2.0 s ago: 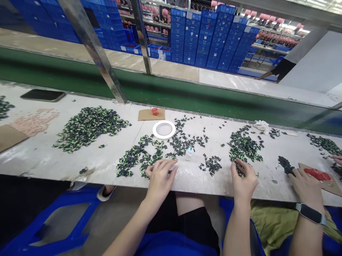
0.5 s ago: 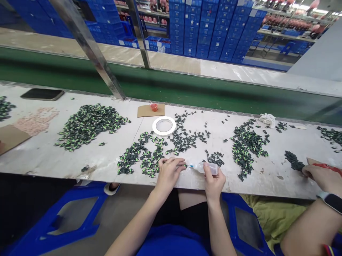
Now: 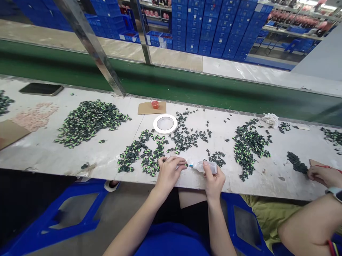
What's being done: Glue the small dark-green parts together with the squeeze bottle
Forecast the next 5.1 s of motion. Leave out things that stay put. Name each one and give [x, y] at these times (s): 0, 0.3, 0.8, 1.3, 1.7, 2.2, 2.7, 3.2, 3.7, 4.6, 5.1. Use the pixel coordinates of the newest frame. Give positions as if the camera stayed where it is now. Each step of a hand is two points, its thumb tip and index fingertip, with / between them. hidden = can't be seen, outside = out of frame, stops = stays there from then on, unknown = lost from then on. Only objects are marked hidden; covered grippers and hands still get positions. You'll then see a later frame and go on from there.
small squeeze bottle with blue tip: [206, 167] [205, 167] [205, 167] [205, 160] [186, 157] stops
small dark and bright green part: [187, 165] [187, 165] [188, 165] [185, 167] [182, 171] [185, 170] [188, 163] [189, 166] [192, 169] [197, 173] hidden
tiny dark-green piece: hidden hidden hidden hidden hidden hidden [199, 161] [192, 165] [193, 169] [198, 173] hidden
left hand: [185, 166]/[186, 165] [184, 165]/[186, 165] [184, 165]/[186, 165] [183, 169]/[185, 167] [180, 172]/[183, 170] [180, 170]/[184, 170] [185, 165]/[188, 163] [185, 167]/[190, 166] [189, 171]/[190, 160] [195, 177]/[198, 175] [172, 152]/[177, 151]
right hand: [205, 162]/[204, 168] [205, 162]/[204, 168] [205, 162]/[205, 169] [201, 163]/[210, 163] [185, 162]/[195, 154] [205, 151]/[205, 150] [200, 162]/[199, 159] [192, 168]/[190, 166] [194, 171]/[198, 166] [197, 176]/[202, 170] [215, 159]/[222, 149]

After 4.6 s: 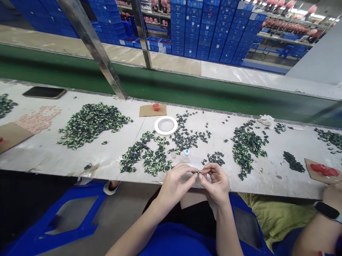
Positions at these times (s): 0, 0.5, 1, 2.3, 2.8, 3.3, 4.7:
small squeeze bottle with blue tip: [185, 155] [185, 155] [199, 159] [209, 167] [209, 166] [209, 167] [191, 157]
small dark and bright green part: hidden hidden [181, 155] [189, 164] [190, 164] [190, 164] [187, 172]
left hand: [196, 175]/[199, 174] [174, 152]/[178, 152] [178, 154]/[181, 154] [186, 165]/[189, 160] [185, 165]/[189, 160] [185, 165]/[189, 161] [183, 172]/[186, 172]
right hand: [198, 175]/[203, 169] [215, 159]/[221, 149] [190, 162]/[195, 157] [206, 164]/[207, 168] [206, 163]/[206, 167] [207, 164]/[207, 167] [203, 162]/[201, 163]

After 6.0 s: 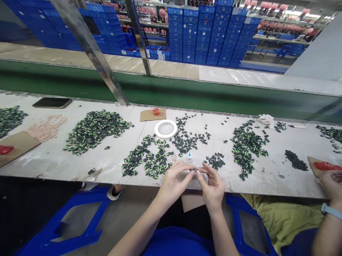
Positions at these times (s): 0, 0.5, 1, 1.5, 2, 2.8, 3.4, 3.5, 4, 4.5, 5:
small squeeze bottle with blue tip: [190, 158] [190, 158] [190, 158] [190, 158] [188, 158] [213, 165] [205, 163] stops
small dark and bright green part: [195, 170] [196, 172] [197, 175] [227, 159] hidden hidden hidden hidden hidden hidden hidden
tiny dark-green piece: [196, 170] [197, 172] [198, 175] [227, 159] hidden hidden hidden hidden hidden hidden hidden
left hand: [192, 171]/[195, 170] [194, 175]/[197, 172] [195, 178]/[197, 177] [189, 171]/[190, 165] [181, 156]/[183, 156] [182, 163]/[189, 163] [183, 163]/[186, 161] stops
right hand: [197, 173]/[200, 165] [199, 175]/[205, 160] [198, 178]/[206, 164] [228, 163]/[228, 160] [185, 164]/[188, 156] [213, 164]/[212, 166] [201, 162]/[203, 165] stops

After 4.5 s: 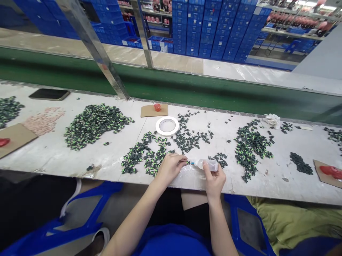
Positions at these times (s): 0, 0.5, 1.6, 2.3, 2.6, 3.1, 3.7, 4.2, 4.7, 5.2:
small squeeze bottle with blue tip: [207, 165] [207, 165] [194, 155] stops
small dark and bright green part: [189, 163] [188, 163] [186, 165] [194, 165] [194, 167] [194, 168] [196, 171] [194, 170] [232, 156] hidden
tiny dark-green piece: hidden hidden hidden [197, 164] [195, 165] [195, 167] [197, 171] [195, 170] [233, 156] hidden
left hand: [186, 163]/[187, 161] [186, 163]/[187, 161] [183, 165]/[186, 165] [191, 166]/[195, 164] [190, 166]/[195, 166] [192, 169]/[193, 164] [193, 172]/[195, 162] [191, 172]/[192, 159] [182, 163]/[184, 159] [166, 142]/[169, 140]
right hand: [204, 162]/[206, 165] [204, 162]/[206, 166] [210, 160]/[206, 160] [199, 165]/[198, 163] [196, 167]/[194, 165] [197, 171]/[196, 171] [198, 173]/[199, 168] [196, 173]/[196, 166] [233, 159]/[233, 157] [190, 165]/[197, 151]

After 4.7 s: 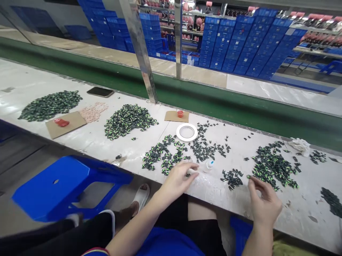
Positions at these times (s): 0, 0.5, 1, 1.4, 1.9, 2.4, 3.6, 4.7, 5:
small squeeze bottle with blue tip: [208, 166] [209, 168] [221, 174] [232, 185] [224, 181] [222, 180] [231, 180] [212, 178] [212, 178]
small dark and bright green part: hidden hidden hidden [203, 176] [202, 175] [202, 175] [202, 174] [192, 177] [192, 179]
left hand: [197, 173]/[199, 168] [183, 149]/[185, 147] [191, 158]/[192, 161] [201, 178]/[197, 179] [201, 175]/[201, 172] [201, 175]/[200, 172] [200, 175]/[202, 176] [190, 179]/[187, 176] [188, 181]/[187, 178]
right hand: [249, 180]/[249, 178] [203, 176]/[212, 164] [213, 178]/[220, 177] [236, 183]/[230, 186] [222, 176]/[222, 180] [220, 176]/[219, 179] [226, 178]/[229, 180] [233, 176]/[232, 172] [233, 174]/[232, 173]

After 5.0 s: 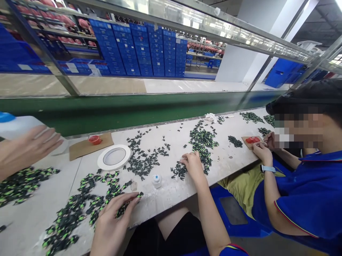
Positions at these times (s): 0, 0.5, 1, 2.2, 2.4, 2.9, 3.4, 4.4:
small dark and bright green part: [141, 195] [147, 196] [155, 197] [153, 187] [154, 187] [153, 188] [152, 189] [154, 196]
tiny dark-green piece: hidden hidden [170, 188] [155, 184] [155, 185] [154, 187] [154, 188] [155, 195]
left hand: [136, 201]/[136, 198] [142, 202]/[142, 200] [152, 202]/[152, 200] [146, 190]/[152, 184] [147, 190]/[153, 186] [149, 192]/[153, 188] [149, 193]/[153, 188] [148, 200]/[154, 197]
right hand: [180, 159]/[180, 159] [183, 160]/[185, 164] [169, 184]/[169, 182] [157, 186]/[155, 184] [156, 187]/[154, 185] [157, 191]/[155, 183] [157, 190]/[153, 176] [158, 197]/[157, 199]

